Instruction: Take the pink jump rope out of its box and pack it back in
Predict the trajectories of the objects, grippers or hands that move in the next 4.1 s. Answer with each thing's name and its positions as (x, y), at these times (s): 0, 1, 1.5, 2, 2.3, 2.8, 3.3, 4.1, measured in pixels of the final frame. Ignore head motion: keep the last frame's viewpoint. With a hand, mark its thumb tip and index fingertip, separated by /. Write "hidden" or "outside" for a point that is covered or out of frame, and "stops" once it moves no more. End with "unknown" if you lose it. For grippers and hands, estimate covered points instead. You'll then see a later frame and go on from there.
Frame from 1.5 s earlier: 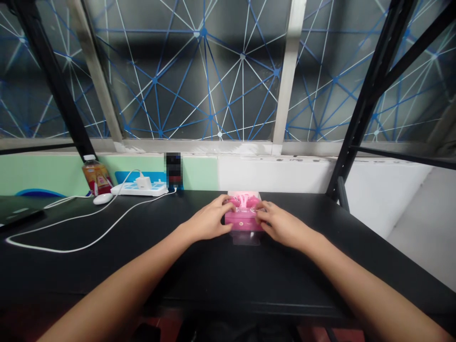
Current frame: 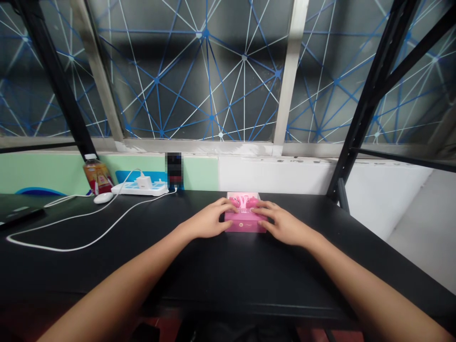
pink jump rope: (244, 205) (244, 212) (249, 240) (251, 246) (247, 243) (249, 242) (249, 234) (246, 230)
clear plastic box: (245, 213) (243, 213) (245, 202) (244, 200) (244, 200) (244, 200) (247, 200) (243, 202)
pink and white cardboard insert with bear print: (245, 217) (243, 223) (248, 263) (254, 264) (254, 264) (254, 264) (253, 253) (250, 247)
left hand: (231, 223)/(241, 214) (235, 221)/(241, 217) (237, 205)/(233, 204) (238, 234)/(238, 225) (237, 231)/(234, 228) (240, 230)/(237, 222) (230, 207)/(236, 200) (224, 212)/(230, 208)
right hand: (261, 222)/(250, 212) (251, 255)/(243, 245) (266, 321)/(251, 315) (259, 240)/(255, 222) (256, 232)/(257, 227) (249, 240)/(247, 227) (253, 253)/(238, 246) (254, 247)/(237, 245)

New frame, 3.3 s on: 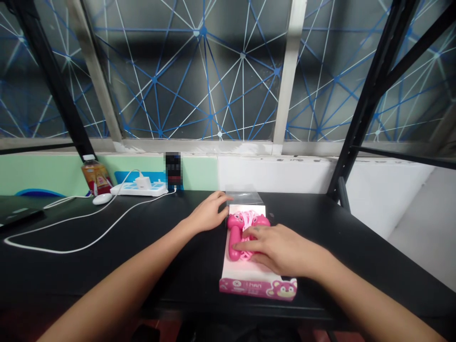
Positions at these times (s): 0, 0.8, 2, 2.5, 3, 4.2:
pink jump rope: (247, 237) (244, 232) (243, 208) stops
clear plastic box: (245, 200) (241, 203) (244, 207) (242, 213) stops
pink and white cardboard insert with bear print: (252, 256) (248, 250) (245, 229) (242, 217) stops
left hand: (228, 208)/(234, 201) (222, 213)/(228, 210) (225, 217)/(235, 217) (232, 236)/(236, 217) (225, 224)/(235, 214) (231, 223)/(235, 214)
right hand: (251, 257)/(235, 249) (252, 250)/(235, 248) (248, 265)/(234, 247) (256, 228)/(253, 207) (264, 224)/(256, 213) (263, 227)/(258, 228)

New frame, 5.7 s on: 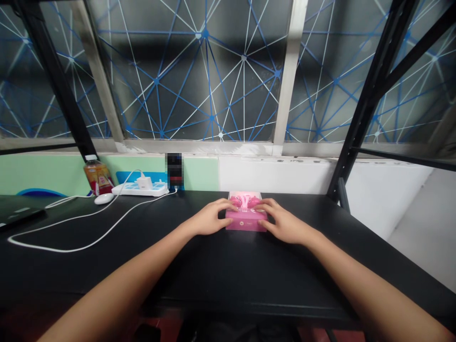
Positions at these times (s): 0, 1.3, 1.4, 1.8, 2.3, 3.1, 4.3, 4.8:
pink jump rope: (245, 204) (247, 211) (247, 211) (249, 241) (252, 245) (250, 239) (244, 228) (247, 221)
clear plastic box: (246, 212) (247, 209) (247, 209) (243, 201) (244, 200) (244, 200) (242, 203) (246, 204)
pink and white cardboard insert with bear print: (246, 216) (246, 225) (247, 226) (249, 262) (254, 260) (254, 260) (251, 243) (252, 239)
left hand: (232, 221)/(240, 212) (237, 218)/(240, 214) (238, 216)/(239, 212) (235, 203)/(232, 201) (242, 233)/(236, 226) (240, 229)/(234, 222) (223, 211)/(229, 208) (232, 215)/(234, 211)
right hand: (262, 222)/(252, 210) (255, 254)/(247, 258) (256, 254)/(249, 261) (273, 318)/(253, 310) (262, 228)/(262, 218) (259, 224)/(256, 220) (253, 243)/(237, 238) (253, 231)/(238, 222)

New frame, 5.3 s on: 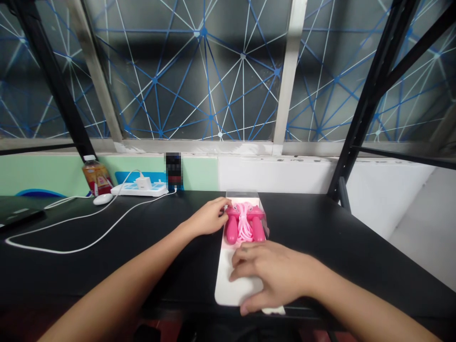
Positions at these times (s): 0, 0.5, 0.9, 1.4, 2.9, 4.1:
pink jump rope: (245, 223) (245, 212) (243, 208) (244, 205) (245, 208) (244, 217)
pink and white cardboard insert with bear print: (246, 254) (246, 222) (244, 217) (245, 216) (245, 219) (246, 227)
left hand: (225, 215)/(234, 210) (231, 218)/(236, 216) (237, 231)/(237, 216) (226, 225)/(235, 215) (235, 225)/(240, 214) (235, 220)/(241, 219)
right hand: (245, 320)/(230, 285) (257, 252)/(242, 241) (259, 228)/(255, 208) (265, 225)/(258, 215) (262, 225)/(252, 213) (262, 259)/(249, 217)

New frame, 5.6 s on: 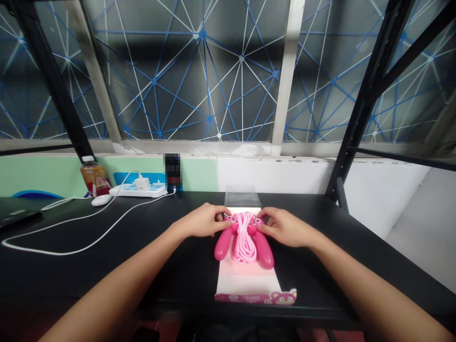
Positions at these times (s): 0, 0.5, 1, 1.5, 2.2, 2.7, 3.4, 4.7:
pink jump rope: (244, 237) (244, 236) (241, 237) (242, 219) (240, 211) (242, 206) stops
clear plastic box: (242, 199) (242, 199) (237, 200) (242, 205) (240, 211) (242, 213) stops
pink and white cardboard insert with bear print: (248, 258) (248, 258) (247, 257) (244, 246) (240, 221) (243, 216) stops
left hand: (233, 224)/(232, 222) (235, 224)/(233, 217) (221, 210)/(226, 208) (224, 217)/(231, 215) (224, 218)/(230, 217) (230, 221)/(233, 215) (231, 223)/(232, 218) (232, 230)/(236, 215)
right hand: (257, 226)/(257, 223) (243, 262)/(228, 243) (246, 262)/(231, 249) (239, 293)/(230, 268) (254, 242)/(243, 235) (261, 228)/(256, 215) (260, 226)/(257, 217) (258, 226)/(250, 214)

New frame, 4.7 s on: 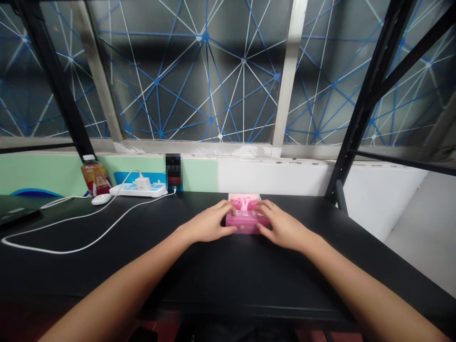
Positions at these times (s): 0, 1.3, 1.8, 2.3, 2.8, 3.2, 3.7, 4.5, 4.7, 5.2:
pink jump rope: (244, 207) (244, 213) (247, 233) (249, 242) (248, 241) (248, 242) (245, 237) (245, 229) (245, 224) (248, 221)
clear plastic box: (245, 214) (244, 214) (245, 203) (245, 200) (243, 199) (243, 199) (243, 199) (241, 201) (246, 203) (247, 205)
pink and white cardboard insert with bear print: (245, 218) (244, 225) (248, 254) (252, 260) (252, 260) (252, 260) (252, 260) (250, 246) (251, 241) (253, 251)
left hand: (235, 229)/(239, 215) (233, 224)/(239, 217) (237, 207)/(234, 204) (231, 205)/(232, 208) (239, 231)/(234, 226) (237, 231)/(234, 223) (239, 226)/(237, 220) (224, 213)/(231, 209) (229, 216)/(237, 213) (227, 216)/(236, 212)
right hand: (260, 225)/(253, 214) (254, 250)/(245, 239) (269, 298)/(264, 306) (264, 220)/(264, 220) (257, 229)/(257, 223) (256, 229)/(260, 224) (242, 260)/(235, 233) (248, 249)/(233, 239) (250, 237)/(237, 225) (250, 313)/(242, 284)

